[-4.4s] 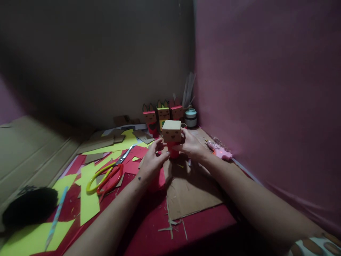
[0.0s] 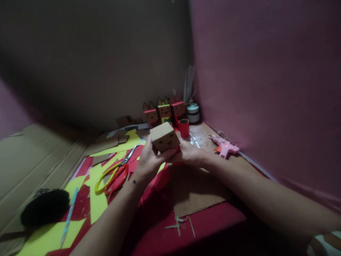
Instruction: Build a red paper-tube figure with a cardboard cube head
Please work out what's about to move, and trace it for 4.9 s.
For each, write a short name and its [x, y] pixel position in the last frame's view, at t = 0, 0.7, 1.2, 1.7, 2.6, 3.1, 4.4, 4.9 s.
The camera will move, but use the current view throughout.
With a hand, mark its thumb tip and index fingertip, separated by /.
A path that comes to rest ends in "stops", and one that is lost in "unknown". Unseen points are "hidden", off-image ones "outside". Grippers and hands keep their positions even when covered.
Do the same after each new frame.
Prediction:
red tube figure with cardboard cube head: [166, 142] [169, 146] [177, 136] [177, 136] [179, 135] [177, 137] [171, 145] [172, 142]
left hand: [178, 151]/[167, 138] [179, 153]/[168, 129] [175, 152]/[164, 136] [175, 153]/[165, 138] [175, 153]/[166, 139] [180, 150]/[172, 137] [176, 147]/[176, 145] [182, 154]/[177, 150]
right hand: [167, 163]/[162, 150] [174, 150]/[165, 127] [181, 137]/[176, 119] [181, 139]/[177, 116] [181, 141]/[178, 119] [181, 132]/[176, 125] [174, 145]/[171, 125] [175, 141]/[173, 123]

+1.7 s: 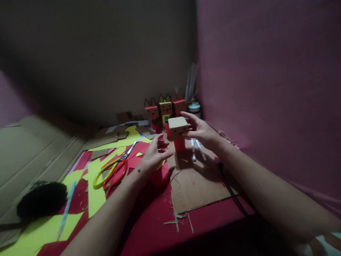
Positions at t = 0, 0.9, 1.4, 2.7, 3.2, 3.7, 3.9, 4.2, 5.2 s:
red tube figure with cardboard cube head: [178, 133] [180, 133] [178, 134] [172, 142] [173, 139] [173, 139] [173, 139] [177, 139] [178, 141]
left hand: [175, 150]/[166, 135] [175, 150]/[167, 136] [181, 147]/[173, 134] [178, 144]/[177, 142] [182, 151]/[178, 147] [181, 152]/[177, 149] [181, 151]/[177, 148] [183, 156]/[178, 150] [182, 158]/[180, 149]
right hand: [182, 136]/[178, 113] [182, 138]/[180, 116] [183, 129]/[178, 122] [175, 142]/[172, 122] [177, 138]/[175, 120] [177, 139]/[174, 121] [177, 140]/[175, 121] [177, 130]/[175, 117] [185, 120]/[174, 125]

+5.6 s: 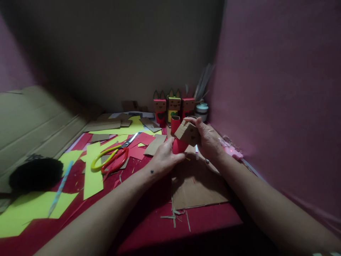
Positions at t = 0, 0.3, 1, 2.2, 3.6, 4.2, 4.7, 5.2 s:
red tube figure with cardboard cube head: [184, 137] [184, 136] [184, 137] [184, 136] [186, 130] [186, 129] [189, 130] [188, 132]
left hand: [189, 154]/[185, 146] [187, 154]/[185, 144] [188, 154]/[185, 144] [187, 152]/[185, 143] [174, 144]/[169, 131] [182, 142]/[175, 127] [192, 149]/[190, 139] [194, 150]/[190, 139]
right hand: [198, 117]/[184, 120] [196, 119]/[186, 120] [197, 118]/[184, 120] [196, 117]/[183, 120] [186, 135]/[187, 120] [185, 136]/[186, 120] [184, 130]/[192, 106] [181, 132]/[183, 120]

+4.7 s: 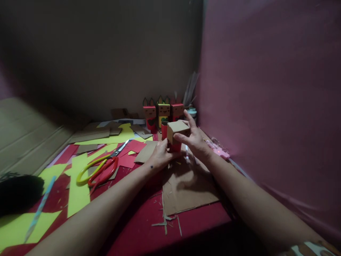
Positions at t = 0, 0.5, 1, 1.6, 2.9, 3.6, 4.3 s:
left hand: [182, 153]/[180, 144] [184, 154]/[180, 144] [183, 154]/[180, 142] [185, 155]/[179, 144] [184, 158]/[177, 143] [179, 154]/[174, 146] [175, 150]/[180, 140]
right hand: [172, 136]/[180, 112] [170, 138]/[171, 126] [170, 138]/[171, 127] [172, 139]/[173, 127] [187, 140]/[178, 120] [180, 132]/[184, 120] [188, 123]/[177, 124]

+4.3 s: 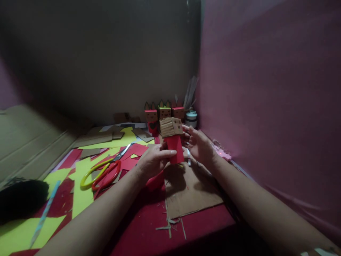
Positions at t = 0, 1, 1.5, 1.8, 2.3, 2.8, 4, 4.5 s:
left hand: [177, 152]/[182, 143] [180, 158]/[183, 150] [178, 161]/[181, 148] [174, 151]/[169, 133] [174, 144]/[159, 122] [174, 142]/[170, 125] [179, 134]/[178, 126] [178, 137]/[176, 120]
right hand: [189, 126]/[178, 127] [179, 145]/[176, 132] [177, 144]/[178, 127] [174, 146]/[178, 129] [170, 151]/[172, 135] [171, 152]/[172, 140] [172, 151]/[172, 142] [172, 151]/[173, 140]

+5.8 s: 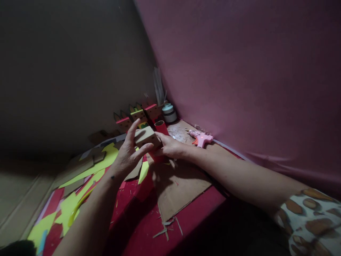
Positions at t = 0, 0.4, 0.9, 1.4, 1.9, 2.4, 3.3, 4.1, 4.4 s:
red tube figure with cardboard cube head: [149, 141] [152, 140] [151, 140] [154, 140] [154, 137] [165, 113] [172, 111] [161, 127] [162, 128]
red paper tube: [161, 127] [161, 127] [161, 127] hidden hidden hidden [156, 125] [152, 150] [143, 146]
left hand: [152, 143]/[142, 121] [155, 149]/[142, 127] [159, 150]/[136, 130] [160, 156]/[155, 139] [160, 154]/[149, 135] [155, 144]/[148, 137] [164, 126]/[151, 117] [159, 155]/[152, 146] [150, 147]/[150, 143]
right hand: [152, 155]/[146, 140] [148, 157]/[145, 142] [147, 154]/[148, 130] [154, 149]/[151, 130] [155, 141]/[151, 128] [168, 112]/[165, 105] [172, 110]/[171, 102] [160, 128]/[160, 117] [160, 129]/[160, 117]

